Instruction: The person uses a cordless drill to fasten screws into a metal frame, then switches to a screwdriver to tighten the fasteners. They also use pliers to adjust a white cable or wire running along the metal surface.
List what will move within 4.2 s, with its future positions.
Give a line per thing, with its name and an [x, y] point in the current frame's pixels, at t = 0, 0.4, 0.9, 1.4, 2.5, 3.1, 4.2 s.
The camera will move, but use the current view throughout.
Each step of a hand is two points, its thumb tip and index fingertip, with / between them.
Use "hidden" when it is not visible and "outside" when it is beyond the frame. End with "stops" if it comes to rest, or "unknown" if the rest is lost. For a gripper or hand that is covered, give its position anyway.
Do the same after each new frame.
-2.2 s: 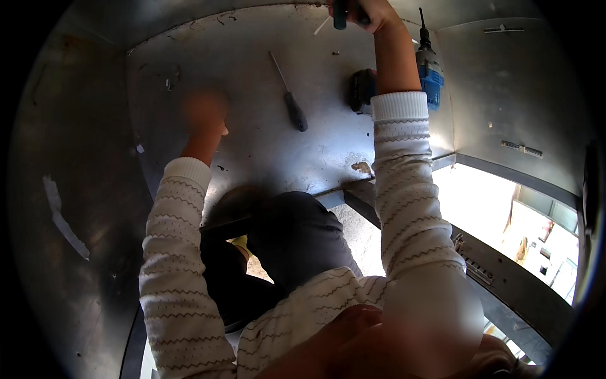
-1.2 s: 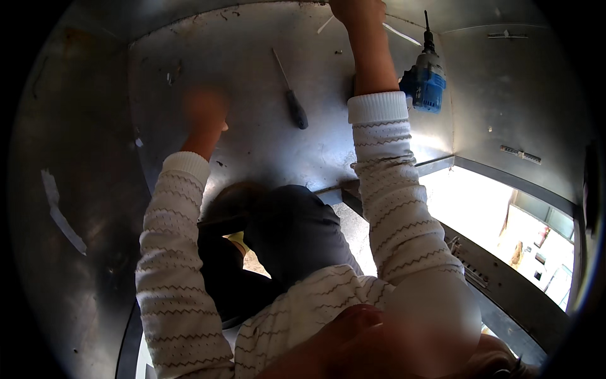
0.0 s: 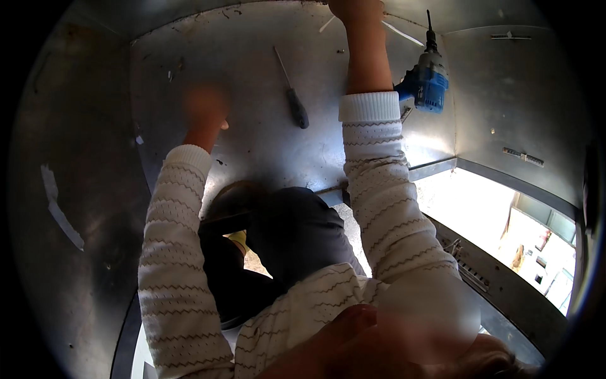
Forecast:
green-handled pliers: hidden [337, 17] [330, 4] outside hidden outside hidden
left hand: [219, 122]/[209, 101] [221, 123]/[210, 106] [215, 98]/[208, 102] [214, 100]/[210, 104] [222, 123]/[209, 105] [214, 103]/[210, 105] [214, 94]/[208, 101]
right hand: outside outside [330, 3]/outside outside outside outside outside

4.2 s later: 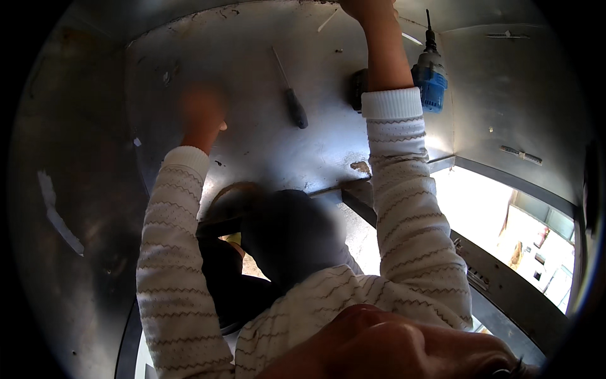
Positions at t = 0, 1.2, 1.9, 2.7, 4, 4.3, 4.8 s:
green-handled pliers: hidden [348, 11] [345, 2] hidden hidden [357, 28] [349, 5]
left hand: [212, 96]/[206, 102] [212, 104]/[206, 113] [218, 109]/[208, 101] [216, 120]/[207, 107] [214, 123]/[207, 110] [218, 120]/[209, 106] [212, 115]/[205, 110]
right hand: outside outside outside outside outside [341, 5]/outside outside

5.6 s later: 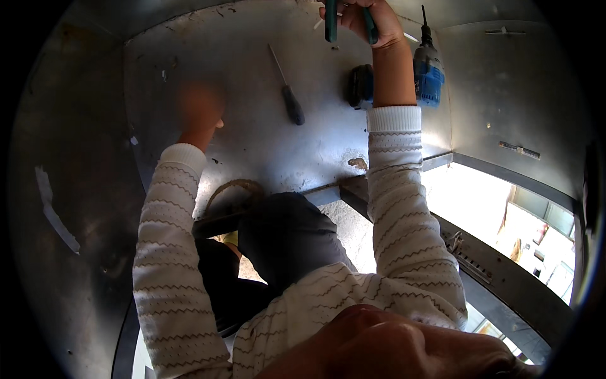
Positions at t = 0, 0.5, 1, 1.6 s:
green-handled pliers: [347, 11] [303, 58] [295, 139] [296, 173]
left hand: [211, 97]/[206, 96] [211, 113]/[204, 105] [214, 118]/[208, 102] [267, 142]/[274, 106]
right hand: outside [299, 77]/[285, 48] [301, 170]/[284, 135] [303, 203]/[286, 177]

